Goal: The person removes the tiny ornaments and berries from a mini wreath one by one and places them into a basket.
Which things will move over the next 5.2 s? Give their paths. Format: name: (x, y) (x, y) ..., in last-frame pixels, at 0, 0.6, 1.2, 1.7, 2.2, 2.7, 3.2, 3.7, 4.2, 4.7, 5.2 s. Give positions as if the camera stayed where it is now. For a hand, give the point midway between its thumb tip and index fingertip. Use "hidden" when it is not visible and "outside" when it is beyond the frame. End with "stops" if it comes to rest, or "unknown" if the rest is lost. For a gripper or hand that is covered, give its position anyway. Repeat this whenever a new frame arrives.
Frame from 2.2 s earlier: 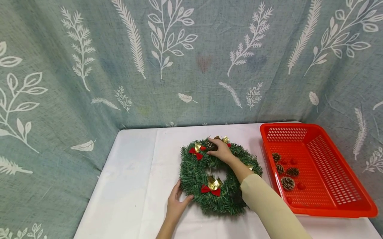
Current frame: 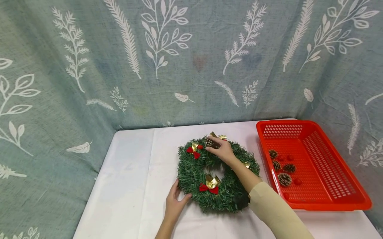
brown pine cone: (210, 142) (213, 141) (221, 140) (224, 144) (230, 148) (238, 148) (246, 149) (255, 152) (269, 152) (283, 159) (293, 168)
right hand: (200, 142) (203, 141) (211, 139) (215, 144) (221, 147) (229, 148) (237, 149) (247, 152) (260, 153) (275, 160) (284, 168)

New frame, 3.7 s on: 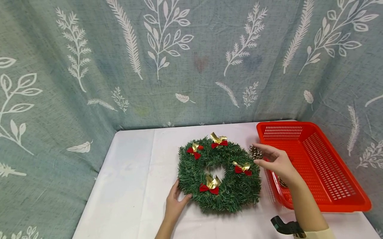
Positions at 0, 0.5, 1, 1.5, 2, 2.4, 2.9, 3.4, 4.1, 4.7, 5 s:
brown pine cone: (256, 153) (270, 153) (284, 160) (293, 169) (298, 179) (302, 186) (300, 191) (299, 195) stops
right hand: (247, 152) (261, 153) (275, 161) (285, 168) (289, 179) (294, 186) (291, 191) (290, 195) (291, 193) (289, 187) (288, 184)

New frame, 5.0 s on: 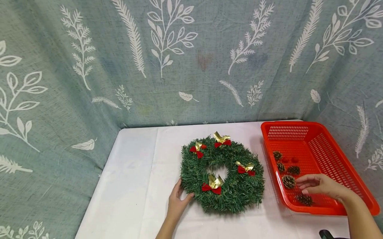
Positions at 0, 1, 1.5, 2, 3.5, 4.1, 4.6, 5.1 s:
right hand: (292, 185) (276, 172) (265, 166) (248, 159) (210, 137) (201, 137) (197, 144) (195, 147)

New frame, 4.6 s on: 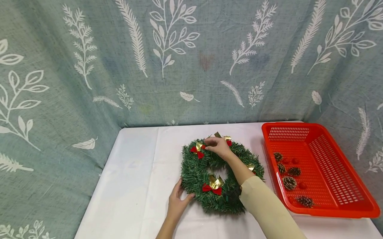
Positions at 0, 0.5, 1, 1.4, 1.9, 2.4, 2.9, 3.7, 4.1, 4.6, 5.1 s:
small red berry: (204, 147) (204, 148) (205, 148) (205, 148) (205, 144) (211, 136) (216, 132) (231, 126) (243, 126) (258, 129) (272, 133)
right hand: (198, 145) (196, 147) (197, 149) (197, 148) (197, 145) (203, 136) (208, 132) (223, 126) (234, 126) (248, 129) (264, 133)

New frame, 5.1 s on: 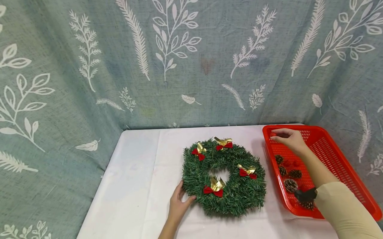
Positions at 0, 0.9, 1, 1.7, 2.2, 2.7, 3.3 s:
small red berry: (273, 135) (288, 144) (289, 145) (289, 151) (286, 153) (287, 156) (287, 156)
right hand: (264, 135) (279, 145) (280, 145) (281, 151) (279, 154) (282, 151) unknown

